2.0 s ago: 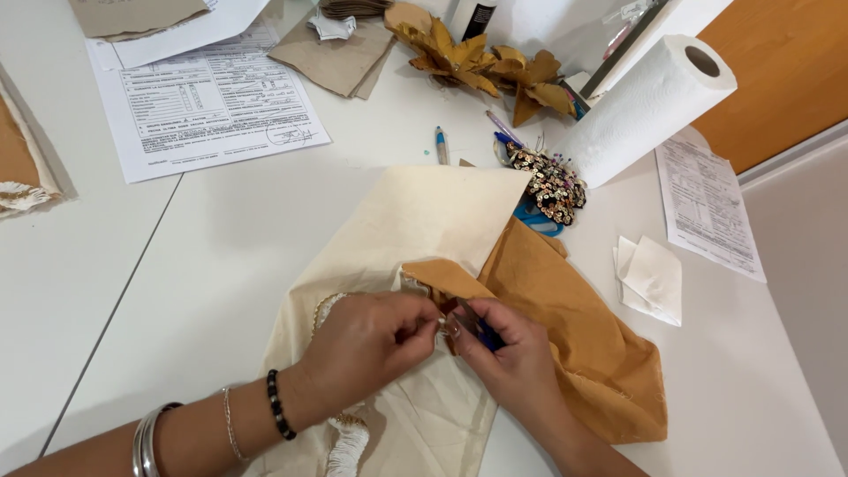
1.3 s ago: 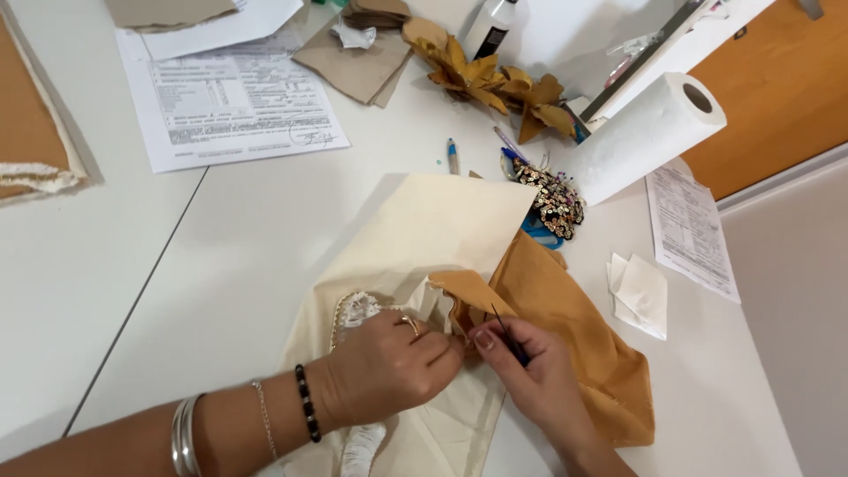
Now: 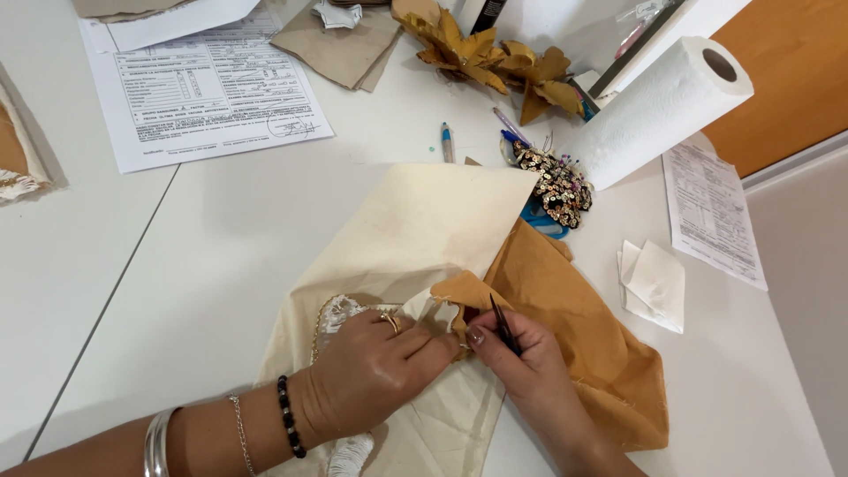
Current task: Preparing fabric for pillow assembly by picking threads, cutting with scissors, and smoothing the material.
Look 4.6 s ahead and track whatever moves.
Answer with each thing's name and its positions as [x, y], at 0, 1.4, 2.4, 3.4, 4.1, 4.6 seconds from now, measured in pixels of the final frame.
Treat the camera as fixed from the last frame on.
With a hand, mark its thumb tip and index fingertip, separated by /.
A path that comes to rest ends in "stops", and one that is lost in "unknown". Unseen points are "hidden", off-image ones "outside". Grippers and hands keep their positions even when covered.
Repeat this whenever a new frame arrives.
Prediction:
dark blue thread snips: [505, 329] [501, 331] [499, 324] [497, 337] [492, 323] [471, 377]
white fringe trim with gold braid: [331, 331] [339, 321] [342, 318] [352, 302] [364, 415] [360, 417]
left hand: [437, 343]/[448, 342] [439, 341]/[444, 345] [455, 338]/[442, 343] [456, 327]/[465, 312] [447, 316]/[447, 320] [441, 316]/[443, 321]
right hand: [474, 332]/[468, 337] [468, 339]/[465, 340] [474, 329]/[464, 335] [466, 333]/[461, 337] [469, 320]/[469, 316] [484, 351]/[445, 381]

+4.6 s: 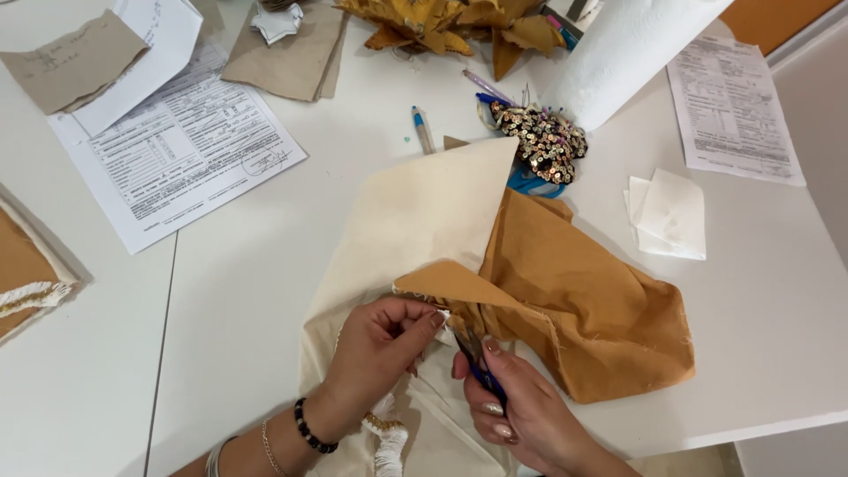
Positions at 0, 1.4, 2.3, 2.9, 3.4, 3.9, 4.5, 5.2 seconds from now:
dark blue thread snips: [480, 367] [466, 360] [468, 361] [471, 361] [526, 375] [494, 345] [493, 331] [493, 331]
white fringe trim with gold braid: [384, 427] [382, 423] [383, 429] [343, 338] [345, 332] [354, 328] stops
left hand: [439, 319]/[443, 321] [438, 325]/[445, 321] [439, 339]/[448, 327] [443, 348]/[447, 335] [442, 342]/[447, 331] [449, 347]/[442, 332] [438, 340]/[436, 337] [447, 344]/[444, 343]
right hand: [488, 341]/[457, 375] [471, 336]/[457, 371] [472, 345]/[468, 376] [474, 348]/[474, 382] [479, 379]/[479, 354] [461, 338]/[458, 327] [466, 331]/[468, 321] [467, 333]/[472, 323]

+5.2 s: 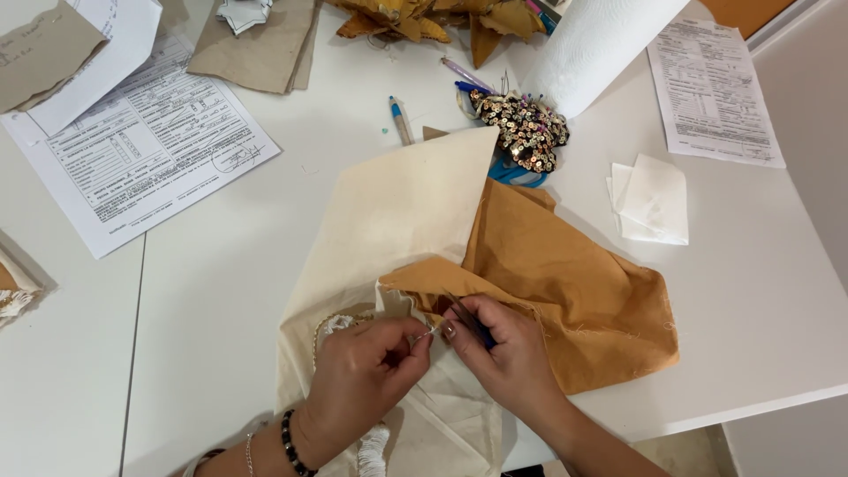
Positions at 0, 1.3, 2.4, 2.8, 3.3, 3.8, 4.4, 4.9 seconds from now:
ochre and cream fabric pillow cover: [468, 278] [459, 284] [460, 284] [464, 284] [464, 287] [468, 280] [472, 286] [462, 315]
dark blue thread snips: [474, 323] [454, 357] [448, 351] [449, 350] [494, 341] [502, 315] [491, 348] [473, 316]
white fringe trim with gold braid: [331, 326] [328, 330] [329, 330] [330, 331] [327, 331] [332, 327] [352, 467] [361, 433]
left hand: [426, 338]/[423, 337] [420, 348]/[429, 339] [422, 348]/[425, 339] [422, 350]/[425, 342] [419, 344]/[419, 336] [414, 347]/[412, 347] [397, 341]/[405, 352] [403, 372]/[404, 341]
right hand: [448, 327]/[453, 316] [462, 346]/[453, 390] [451, 336]/[466, 377] [451, 337]/[465, 377] [459, 342]/[455, 321] [463, 312]/[465, 307] [443, 358]/[466, 310] [447, 329]/[444, 263]

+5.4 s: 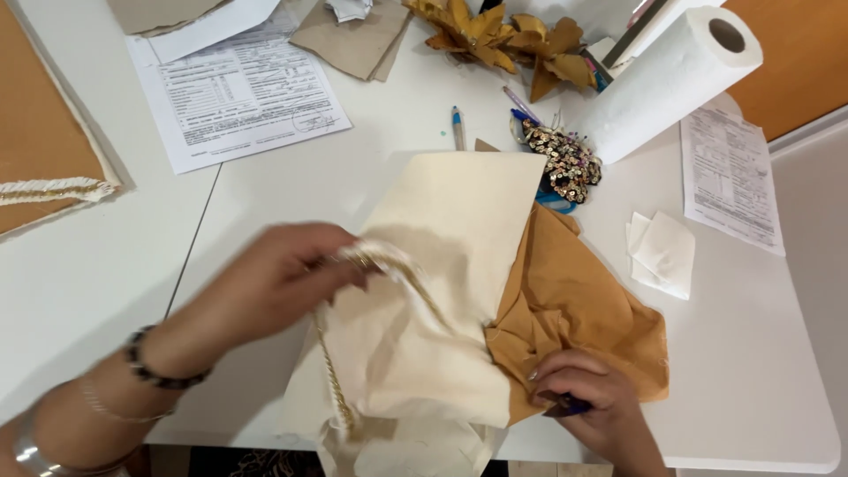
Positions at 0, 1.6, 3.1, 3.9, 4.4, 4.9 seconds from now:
ochre and cream fabric pillow cover: [490, 311] [475, 269] [449, 96] [406, 199] [395, 227] [391, 229]
dark blue thread snips: [567, 405] [748, 332] hidden hidden outside [439, 134]
white fringe trim with gold braid: [364, 258] [110, 187] stops
left hand: [363, 267]/[378, 275] [316, 193]/[333, 173] [226, 158]/[268, 103] unknown
right hand: [533, 400]/[537, 399] [726, 314]/[738, 305] unknown

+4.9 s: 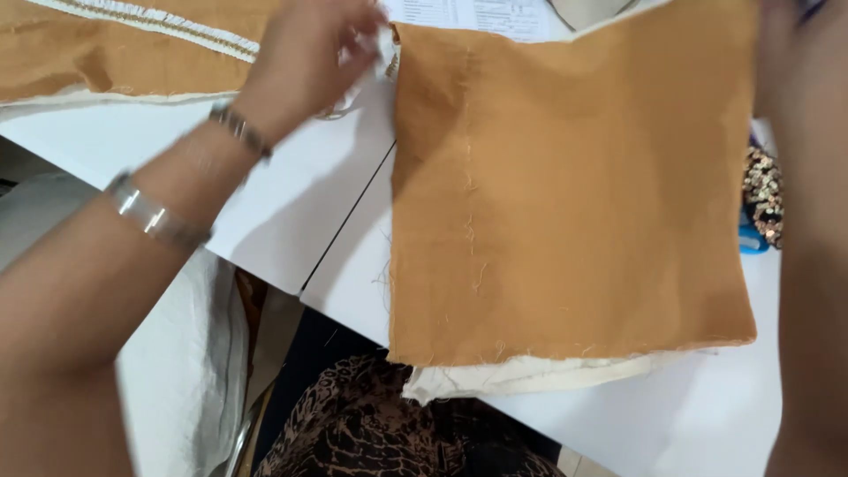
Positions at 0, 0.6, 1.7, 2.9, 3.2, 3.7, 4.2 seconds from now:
ochre and cream fabric pillow cover: [570, 199] [570, 199] [570, 199] [537, 201] [557, 207] [596, 219] [583, 205]
dark blue thread snips: [661, 119] [493, 279] hidden [799, 347] stops
left hand: [364, 60]/[378, 45] [442, 364]/[452, 342] [420, 368]/[448, 361] [427, 378]/[456, 360] [405, 350]/[431, 342] [684, 78]/[764, 67] outside
right hand: [733, 21]/[714, 20] [470, 288]/[482, 266] [779, 250]/[772, 242] [718, 335]/[712, 303] [814, 322]/[811, 310] [827, 335]/[841, 321] outside

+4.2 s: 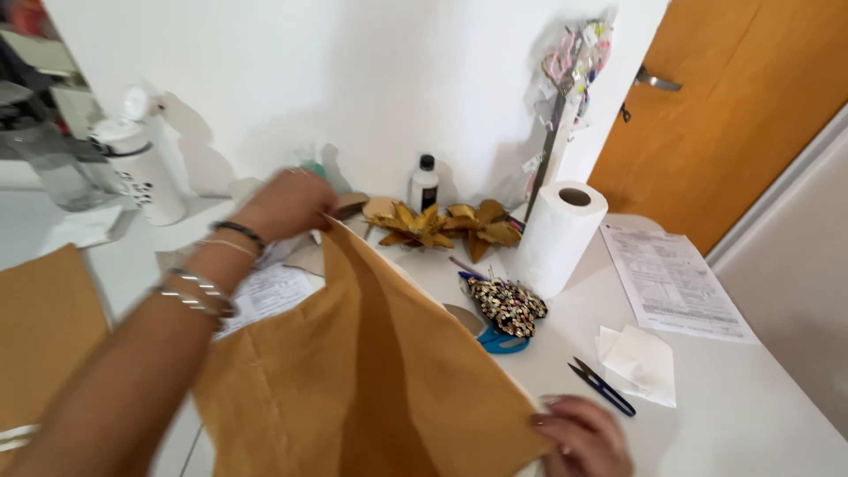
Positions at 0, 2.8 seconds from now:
ochre and cream fabric pillow cover: [358, 391] outside
left hand: [327, 227]/[321, 220] [124, 296]/[47, 330]
right hand: [550, 432]/[538, 423] [571, 261]/[541, 237]

